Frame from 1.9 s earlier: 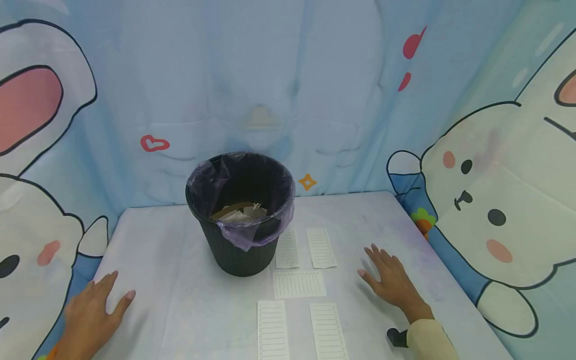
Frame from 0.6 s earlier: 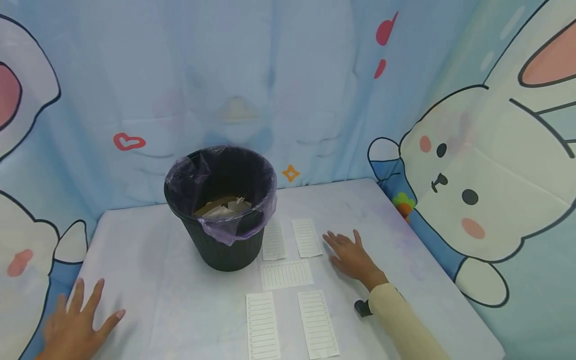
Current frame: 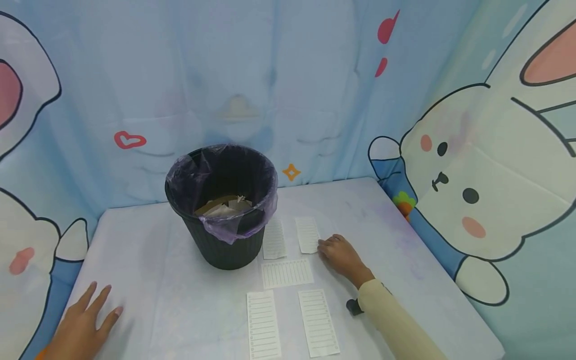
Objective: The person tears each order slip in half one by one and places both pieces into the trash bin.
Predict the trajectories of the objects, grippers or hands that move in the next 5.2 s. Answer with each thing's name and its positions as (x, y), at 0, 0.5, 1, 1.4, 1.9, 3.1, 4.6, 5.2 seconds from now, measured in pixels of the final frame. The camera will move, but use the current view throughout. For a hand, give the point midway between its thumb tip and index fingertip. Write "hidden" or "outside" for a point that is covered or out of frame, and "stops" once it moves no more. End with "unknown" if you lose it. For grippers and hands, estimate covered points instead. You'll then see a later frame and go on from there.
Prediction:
white lined order slip: (309, 235) (322, 233) (299, 248) (265, 260) (243, 285) (229, 295) (232, 309) (235, 308)
left hand: (137, 298) (158, 289) (215, 285) (247, 280) (246, 286) (241, 291) stops
right hand: (335, 248) (347, 240) (332, 246) (309, 261) (287, 276) (248, 289) (248, 291) (251, 288)

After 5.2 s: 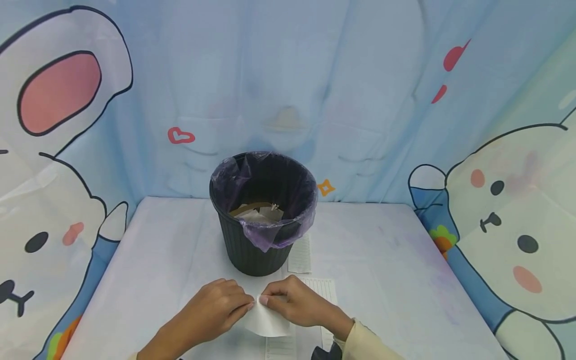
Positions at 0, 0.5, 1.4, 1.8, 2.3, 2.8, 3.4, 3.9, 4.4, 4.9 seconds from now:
white lined order slip: (261, 319) (262, 317) (267, 313) (267, 313) (269, 310) (270, 310) (269, 308) stops
right hand: (278, 301) (279, 300) (282, 297) (283, 295) (286, 291) (286, 293) (285, 288) stops

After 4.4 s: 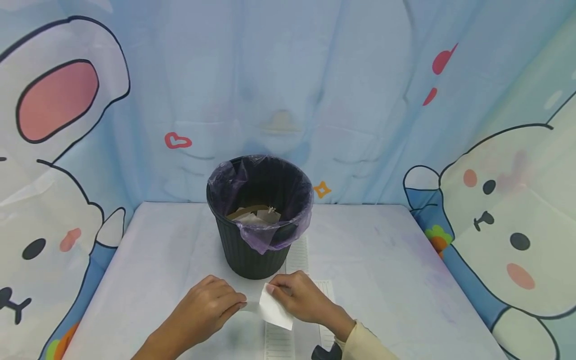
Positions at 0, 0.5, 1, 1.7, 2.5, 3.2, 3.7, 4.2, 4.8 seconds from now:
right hand: (284, 288) (283, 288) (284, 287) (285, 285) (286, 284) (289, 284) (290, 284) (293, 280) (295, 280)

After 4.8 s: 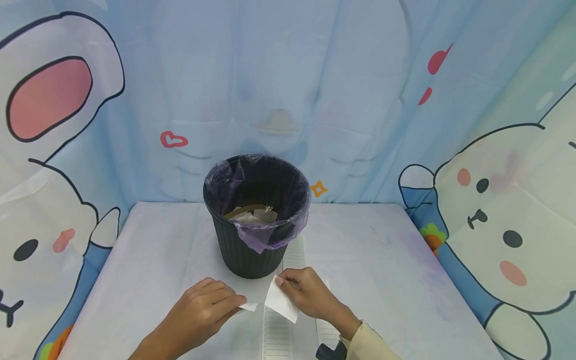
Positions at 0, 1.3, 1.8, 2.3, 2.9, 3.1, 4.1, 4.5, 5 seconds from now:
white lined order slip: (274, 301) (294, 203) (275, 188) hidden hidden hidden hidden hidden hidden
left hand: (263, 300) (243, 205) (257, 186) (256, 189) (232, 221) (228, 238) (241, 282) (243, 285) (250, 293)
right hand: (293, 279) (315, 192) (299, 178) (309, 171) (344, 199) (341, 224) (288, 306) (284, 310) (290, 303)

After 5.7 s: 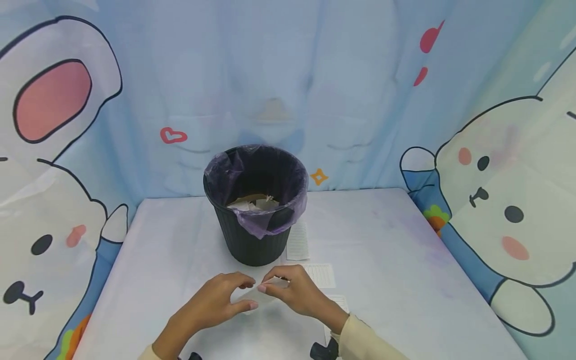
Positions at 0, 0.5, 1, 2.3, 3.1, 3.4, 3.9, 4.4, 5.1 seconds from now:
white lined order slip: (267, 298) (256, 305) (253, 311) (258, 318) (257, 310) (258, 309) (258, 306) (260, 302) (262, 299)
left hand: (273, 290) (271, 294) (268, 296) (270, 303) (272, 296) (271, 296) (271, 294) stops
right hand: (276, 285) (279, 284) (278, 288) (277, 299) (278, 292) (279, 291) (279, 286) (281, 283) (285, 279)

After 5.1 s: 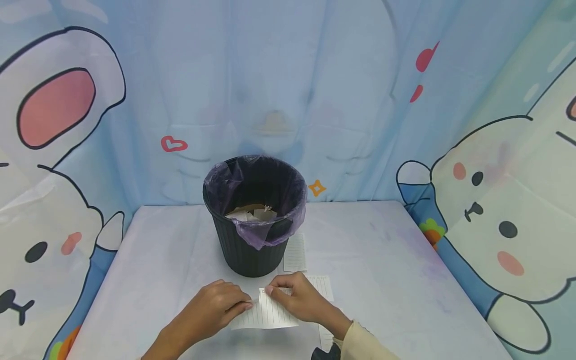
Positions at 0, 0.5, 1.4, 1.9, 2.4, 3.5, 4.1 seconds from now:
white lined order slip: (263, 311) (264, 310) (266, 306) (268, 304) stops
right hand: (283, 290) (283, 288) (285, 284) (287, 282) (288, 281) stops

